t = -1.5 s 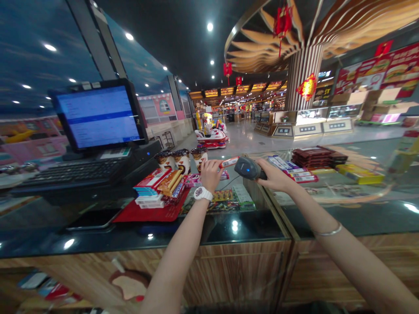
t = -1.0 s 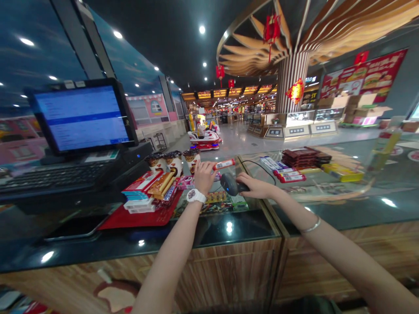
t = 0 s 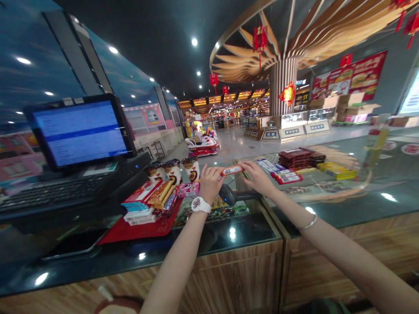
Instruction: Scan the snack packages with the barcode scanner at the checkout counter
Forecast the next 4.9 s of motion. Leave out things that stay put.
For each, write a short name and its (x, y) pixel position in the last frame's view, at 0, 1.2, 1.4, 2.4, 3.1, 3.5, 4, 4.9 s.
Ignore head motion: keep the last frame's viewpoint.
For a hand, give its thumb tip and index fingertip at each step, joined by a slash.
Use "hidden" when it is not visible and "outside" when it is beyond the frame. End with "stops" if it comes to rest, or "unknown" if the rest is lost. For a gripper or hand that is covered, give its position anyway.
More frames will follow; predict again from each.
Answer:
red and white candy stick pack: (232, 170) (295, 171) (296, 174) (295, 180) (295, 182) stops
left hand: (224, 176)/(225, 170) (284, 176)/(285, 171) (285, 179)/(286, 174) (283, 189)/(285, 188) (286, 190)/(289, 186) (289, 190)/(288, 188) (289, 190)/(288, 187) (233, 178)/(235, 172)
right hand: (244, 177)/(237, 165) (306, 176)/(300, 168) (311, 182)/(304, 175) (304, 186)/(300, 186) (307, 185)/(301, 180) (304, 186)/(297, 184) (304, 187)/(297, 182) (251, 183)/(244, 172)

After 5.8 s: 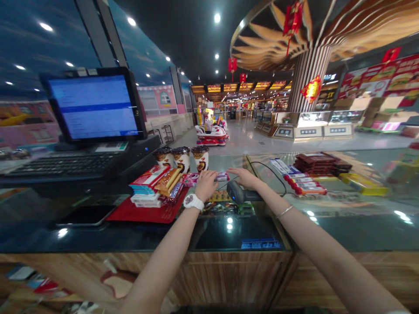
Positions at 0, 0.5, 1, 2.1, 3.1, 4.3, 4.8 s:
black handheld barcode scanner: (237, 192) (237, 192) (237, 192) (237, 192) (237, 192) (237, 192) (244, 181)
purple candy stick pack: (221, 178) (222, 179) (222, 179) (242, 171) (240, 173) (235, 171) (232, 169)
left hand: (217, 182)/(221, 175) (215, 185)/(219, 178) (216, 185)/(219, 180) (231, 175)/(233, 166) (230, 177)/(231, 169) (226, 175)/(226, 168) (224, 173)/(224, 166)
right hand: (234, 181)/(225, 172) (237, 184)/(227, 178) (236, 183)/(229, 181) (248, 173)/(243, 166) (246, 176)/(241, 169) (249, 201)/(241, 185) (256, 193)/(247, 178)

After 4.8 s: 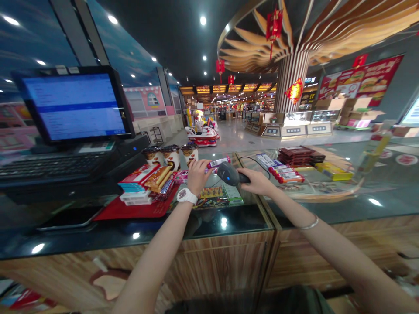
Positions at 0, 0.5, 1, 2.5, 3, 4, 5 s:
black handheld barcode scanner: (230, 174) (240, 169) (240, 167) (229, 183) stops
purple candy stick pack: (218, 162) (216, 162) (216, 163) (216, 162) (218, 163) (269, 168) (282, 158)
left hand: (212, 169)/(212, 162) (210, 170)/(210, 163) (210, 169)/(210, 163) (210, 169)/(211, 163) (212, 170)/(212, 163) (259, 174)/(261, 166) (270, 164)/(273, 156)
right hand: (242, 185)/(234, 172) (245, 178)/(243, 171) (245, 177)/(243, 169) (240, 190)/(231, 178) (239, 187)/(230, 172) (278, 171)/(272, 164) (291, 165)/(288, 161)

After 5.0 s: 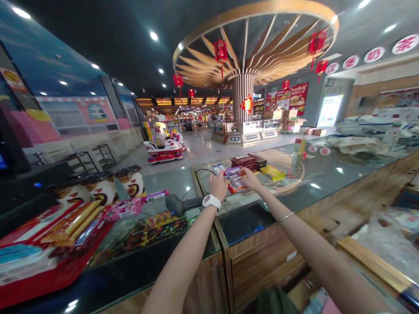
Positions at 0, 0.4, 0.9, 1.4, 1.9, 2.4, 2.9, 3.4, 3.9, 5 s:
purple candy stick pack: (156, 195) (156, 195) (156, 195) (156, 195) (156, 195) (156, 195) (156, 195) (159, 202) (161, 201) (179, 184)
left hand: (224, 179)/(227, 171) (224, 183)/(228, 178) (226, 184)/(229, 179) (222, 183)/(225, 174) (175, 198)/(180, 185) (147, 206)/(153, 194) (153, 206)/(157, 198) (151, 210)/(156, 204) (154, 207)/(156, 202) (170, 190)/(174, 182)
right hand: (243, 176)/(241, 174) (244, 183)/(240, 179) (242, 182)/(239, 179) (235, 181)/(231, 169) (191, 201)/(185, 184) (164, 199)/(159, 188) (173, 200)/(165, 191) (177, 204)/(170, 199) (178, 200)/(173, 197) (191, 188)/(187, 180)

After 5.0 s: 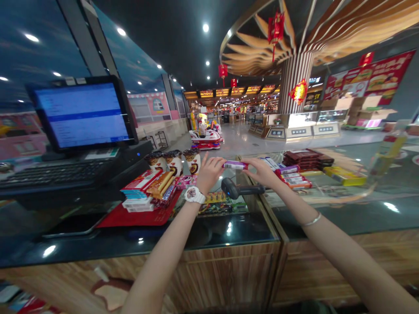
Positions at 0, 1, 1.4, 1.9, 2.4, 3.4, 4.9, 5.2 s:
black handheld barcode scanner: (232, 188) (232, 188) (232, 188) (231, 188) (231, 180) (240, 169) (231, 176) (227, 185)
purple candy stick pack: (236, 165) (235, 168) (225, 164) (221, 164) (220, 164) (220, 165) (219, 162) (221, 162)
left hand: (225, 169)/(228, 163) (226, 173)/(227, 166) (218, 169)/(217, 164) (214, 170)/(214, 164) stops
right hand: (243, 171)/(239, 163) (242, 172)/(238, 162) (245, 194)/(237, 171) (242, 198)/(234, 180) (246, 189)/(235, 176) (248, 179)/(243, 172) (239, 188)/(235, 178) (237, 195)/(231, 186)

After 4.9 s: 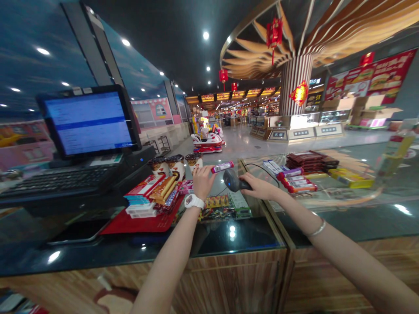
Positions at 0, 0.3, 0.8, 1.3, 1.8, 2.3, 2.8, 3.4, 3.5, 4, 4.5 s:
black handheld barcode scanner: (234, 181) (231, 190) (231, 191) (246, 186) stops
purple candy stick pack: (222, 167) (224, 166) (226, 167) (235, 170) (254, 162) (299, 160) (299, 166) (296, 173) stops
left hand: (216, 173)/(216, 168) (217, 173)/(217, 168) (218, 173)/(219, 167) (228, 176)/(228, 169) (243, 169)/(242, 161) (285, 167)/(286, 158) (289, 180)/(293, 172) (288, 184)/(289, 177) (288, 184)/(290, 177) (289, 184)/(289, 177) (292, 183)/(288, 169)
right hand: (243, 192)/(238, 182) (240, 200)/(235, 190) (238, 196)/(235, 187) (246, 175)/(242, 164) (263, 168)/(260, 162) (306, 176)/(301, 167) (308, 182)/(301, 170) (303, 186)/(297, 176) (303, 187)/(297, 176) (305, 187)/(299, 176) (307, 185)/(303, 170)

